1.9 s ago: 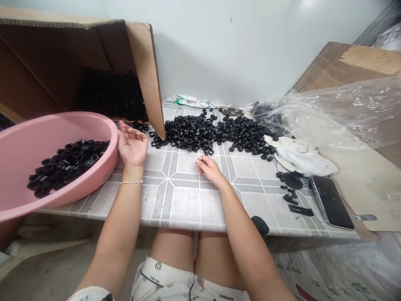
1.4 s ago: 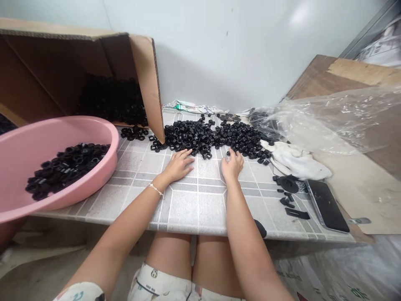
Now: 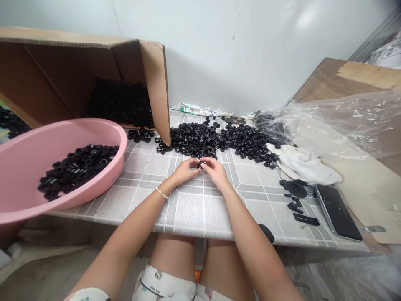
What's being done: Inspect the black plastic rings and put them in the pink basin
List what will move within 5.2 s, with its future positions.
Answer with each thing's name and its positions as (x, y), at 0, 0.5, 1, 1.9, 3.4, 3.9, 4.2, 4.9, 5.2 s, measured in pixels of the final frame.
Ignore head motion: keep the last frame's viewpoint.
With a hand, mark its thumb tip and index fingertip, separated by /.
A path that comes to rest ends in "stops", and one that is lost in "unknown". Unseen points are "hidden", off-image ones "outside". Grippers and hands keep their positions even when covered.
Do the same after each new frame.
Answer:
left hand: (202, 170)/(201, 165) (199, 164)/(199, 166) (201, 162)/(198, 167) (198, 159)/(197, 165) (195, 156)/(194, 161) (197, 158)/(196, 163) (200, 161)/(199, 169) (203, 162)/(199, 170) (199, 159)/(197, 170)
right hand: (202, 164)/(201, 160) (199, 167)/(201, 164) (199, 164)/(200, 165) (201, 163)/(201, 159) (206, 158)/(200, 164) (207, 157)/(201, 156) (200, 165)/(198, 163) (203, 162)/(201, 167) (200, 166)/(199, 169)

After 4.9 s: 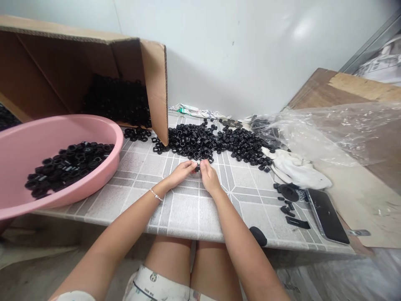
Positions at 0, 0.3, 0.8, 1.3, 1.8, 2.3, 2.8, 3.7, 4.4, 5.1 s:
black plastic ring: (198, 167) (195, 166) (199, 165) (199, 165) (105, 135) hidden hidden hidden hidden hidden
left hand: (200, 163)/(196, 171) (196, 160)/(194, 171) (199, 164)/(195, 172) (200, 168)/(200, 166) (107, 139)/(103, 132) (180, 152)/(184, 148) (190, 166)/(192, 164) (189, 167)/(195, 165) (193, 166)/(198, 162) (198, 166)/(199, 162)
right hand: (200, 163)/(198, 169) (197, 167)/(195, 170) (199, 166)/(199, 171) (204, 161)/(201, 169) (201, 163)/(194, 172) (210, 161)/(210, 163) (229, 165)/(236, 159) (217, 157)/(213, 150) (199, 166)/(197, 159) (209, 161)/(210, 154)

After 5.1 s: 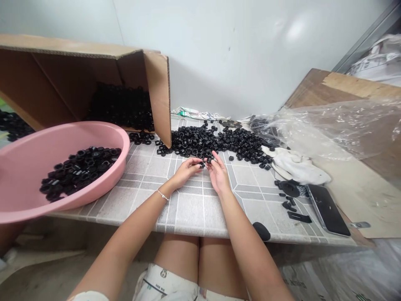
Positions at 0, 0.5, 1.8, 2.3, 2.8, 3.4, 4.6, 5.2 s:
left hand: (201, 165)/(202, 162) (202, 165)/(200, 163) (200, 163)/(198, 167) (200, 166)/(197, 167) (200, 166)/(197, 169) (204, 170)/(202, 168) (203, 166)/(201, 175) (206, 169)/(201, 173)
right hand: (212, 160)/(212, 154) (203, 168)/(204, 163) (201, 166)/(199, 162) (201, 168)/(199, 164) (201, 168)/(199, 166) (205, 164)/(205, 173) stops

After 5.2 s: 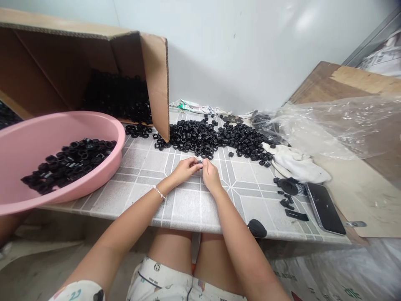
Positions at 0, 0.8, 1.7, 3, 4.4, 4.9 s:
black plastic ring: (201, 164) (202, 165) (200, 166) (118, 126) hidden (126, 134)
left hand: (203, 165)/(198, 169) (202, 170)/(203, 165) (204, 166)/(198, 170) (119, 125)/(122, 122) (146, 151)/(148, 148) (114, 126)/(121, 122)

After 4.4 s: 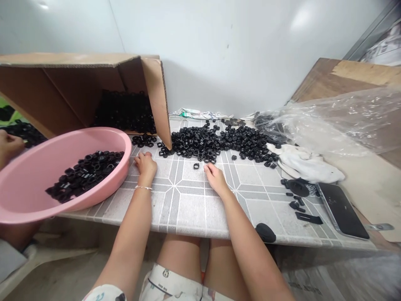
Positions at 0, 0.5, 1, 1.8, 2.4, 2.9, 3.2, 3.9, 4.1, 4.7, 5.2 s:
black plastic ring: hidden (133, 145) (122, 147) hidden hidden hidden hidden hidden hidden hidden hidden
small black plastic insert: (234, 157) (234, 157) (234, 157) (234, 157) (208, 157) (204, 166) (202, 167) (204, 165) (203, 164) (201, 167) hidden
left hand: (152, 159)/(153, 155) (122, 139)/(128, 135) (125, 138)/(130, 136) (198, 171)/(201, 168) (202, 170)/(203, 163) (204, 170)/(201, 166) (203, 171)/(200, 166) (204, 170)/(202, 166) (199, 162)/(199, 167) (202, 167)/(200, 169) (204, 169)/(203, 171)
right hand: (205, 167)/(208, 174) (204, 167)/(207, 174) (203, 168)/(206, 175) (235, 163)/(239, 157) (209, 159)/(211, 156) (203, 167)/(202, 164) (203, 167)/(202, 164) (204, 168)/(201, 164) (207, 166)/(204, 162) (203, 169)/(201, 166) (203, 166)/(207, 177)

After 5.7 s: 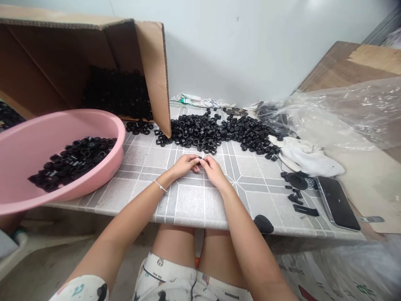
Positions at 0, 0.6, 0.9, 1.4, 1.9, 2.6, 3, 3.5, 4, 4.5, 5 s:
black plastic ring: (200, 159) (199, 158) (199, 156) (197, 155) (198, 155) (200, 160) (199, 161) (201, 158) (189, 141) hidden hidden
left hand: (204, 159)/(202, 164) (201, 153)/(199, 162) (200, 154)/(198, 157) (198, 156)/(195, 153) (198, 156)/(194, 154) (199, 156)/(196, 161) (203, 156)/(200, 162) (204, 164)/(203, 161) (193, 146)/(188, 137) (113, 121)/(115, 113) (189, 157)/(192, 149)
right hand: (201, 159)/(203, 165) (199, 162)/(201, 161) (211, 153)/(202, 161) (211, 150)/(202, 154) (220, 148)/(205, 160) (199, 160)/(201, 163) (201, 157)/(202, 165) (205, 152)/(200, 161) (219, 147)/(207, 158) (213, 150)/(204, 157) (228, 155)/(233, 147)

